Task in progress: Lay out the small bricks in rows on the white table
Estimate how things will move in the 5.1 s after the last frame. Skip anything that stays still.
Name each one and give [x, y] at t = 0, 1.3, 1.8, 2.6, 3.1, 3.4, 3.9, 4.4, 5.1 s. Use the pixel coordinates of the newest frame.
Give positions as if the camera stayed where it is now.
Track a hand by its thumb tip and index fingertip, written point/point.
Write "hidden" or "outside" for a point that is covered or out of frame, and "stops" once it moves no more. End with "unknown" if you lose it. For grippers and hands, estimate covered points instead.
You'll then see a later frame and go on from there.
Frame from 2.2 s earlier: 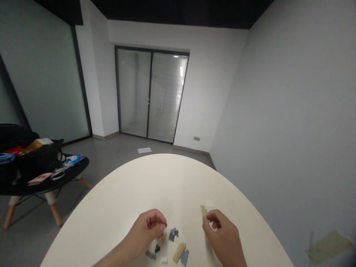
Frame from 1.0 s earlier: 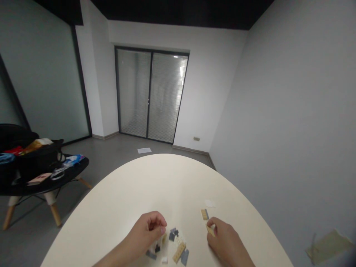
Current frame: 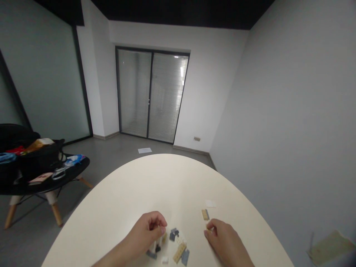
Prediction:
left hand: [167, 229]/[163, 229] [163, 236]/[166, 239] [162, 233]/[166, 235] [159, 239]/[161, 249] [159, 239]/[166, 244] [162, 244]/[169, 249] [164, 254]/[173, 256] outside outside/[173, 266]
right hand: [211, 231]/[208, 233] [195, 228]/[193, 233] [191, 238]/[184, 238] [191, 245]/[185, 247] [187, 245]/[181, 246] [183, 265]/[177, 255] [187, 263]/[177, 250] [179, 266]/[176, 259] [177, 266]/[172, 261]

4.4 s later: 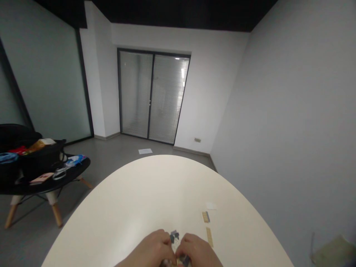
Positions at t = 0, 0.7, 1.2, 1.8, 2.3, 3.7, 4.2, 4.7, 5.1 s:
narrow tan plate brick: [176, 259] [176, 260] [175, 260] [174, 251] [175, 242] [221, 218] stops
narrow tan plate brick: [177, 261] [176, 262] [176, 262] [174, 254] [174, 258] [178, 256] [178, 255] [178, 257] [178, 258]
left hand: outside outside outside [170, 257]/[171, 260] [168, 248]/[173, 250] [169, 253]/[173, 258] [167, 262]/[173, 264] [165, 258]/[168, 266] [164, 259]/[170, 264]
right hand: outside/[176, 262] outside/[172, 264] [177, 266]/[173, 260] [180, 256]/[177, 253] [182, 249]/[178, 249] [227, 223]/[222, 220] [226, 223]/[221, 219] [226, 224]/[221, 220] [224, 220]/[222, 217]

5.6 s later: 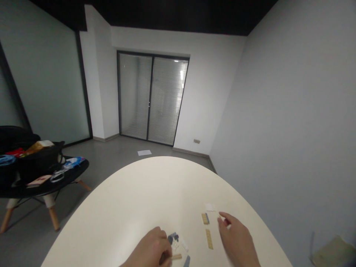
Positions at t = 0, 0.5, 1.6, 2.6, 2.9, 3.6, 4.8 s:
narrow tan plate brick: [177, 257] [176, 246] [186, 223] [226, 218] [224, 220] [223, 219] [226, 222]
left hand: [163, 262]/[168, 265] [166, 249]/[170, 252] [165, 230]/[169, 226] [163, 225]/[166, 228] [163, 225]/[166, 229] [162, 225]/[165, 230] [153, 247]/[156, 252]
right hand: [222, 218]/[220, 215] [195, 232]/[191, 229] [193, 230]/[186, 228] [231, 221]/[227, 221] [229, 222]/[225, 227] [226, 221]/[224, 225] [197, 262]/[188, 263]

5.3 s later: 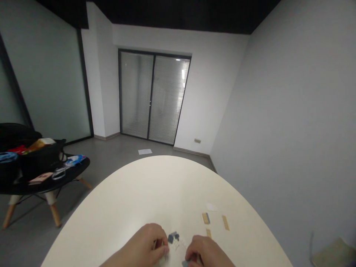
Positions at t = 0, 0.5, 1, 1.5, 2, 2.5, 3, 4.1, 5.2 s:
grey wedge plate brick: [185, 263] [179, 259] [178, 260] [177, 257] [194, 240] [226, 232] [228, 238] stops
white wedge plate brick: [184, 242] [184, 242] [184, 242] [184, 242] [184, 242] [184, 242] [184, 242] [184, 241] [174, 249]
left hand: [162, 250]/[166, 255] outside/[177, 255] [170, 264]/[173, 260] [173, 259]/[170, 256] [172, 249]/[170, 249] [168, 246]/[168, 248] [167, 246]/[169, 248] [167, 245]/[168, 247] [174, 252]/[173, 252]
right hand: outside/[186, 263] outside/[182, 264] outside/[180, 266] outside/[180, 251] [195, 239]/[195, 241] [227, 228]/[226, 232] [229, 232]/[228, 236] [189, 246]/[188, 250] [177, 251]/[174, 254]

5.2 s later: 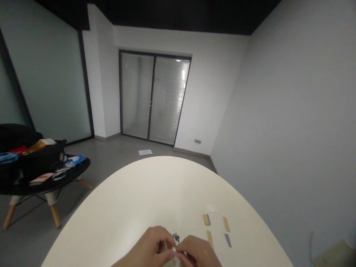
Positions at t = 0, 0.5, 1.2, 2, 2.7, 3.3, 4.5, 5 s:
white wedge plate brick: [175, 251] [176, 245] [178, 242] [177, 240] [186, 235] [235, 238] [227, 236] [230, 237]
left hand: [174, 254]/[174, 254] [175, 253]/[175, 258] [175, 247]/[173, 255] [177, 249]/[168, 262] [178, 246]/[171, 261] [172, 241]/[170, 252] [164, 227]/[165, 237] [161, 225]/[163, 234]
right hand: [178, 253]/[175, 256] [179, 248]/[177, 245] [183, 243]/[181, 241] [179, 250]/[176, 232] [188, 241]/[186, 236] [235, 239]/[233, 240] [231, 236]/[232, 241] [234, 238]/[234, 242]

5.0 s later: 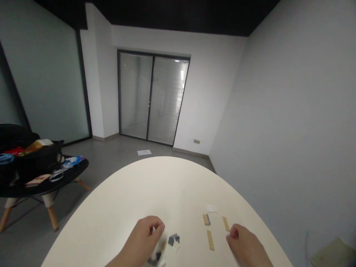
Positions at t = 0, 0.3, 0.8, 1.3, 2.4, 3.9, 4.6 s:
white wedge plate brick: [229, 236] [230, 237] [232, 239] [234, 242] stops
left hand: [161, 225]/[163, 234] [160, 226]/[162, 237] [154, 239]/[163, 235] [159, 247]/[162, 249] [166, 247]/[171, 246] [176, 240]/[174, 236] [174, 237]/[167, 238]
right hand: [233, 237]/[233, 241] [228, 228]/[231, 237] [204, 230]/[209, 240] [188, 250]/[189, 255] [177, 260]/[171, 242] [178, 244]/[175, 235] [188, 234]/[183, 231]

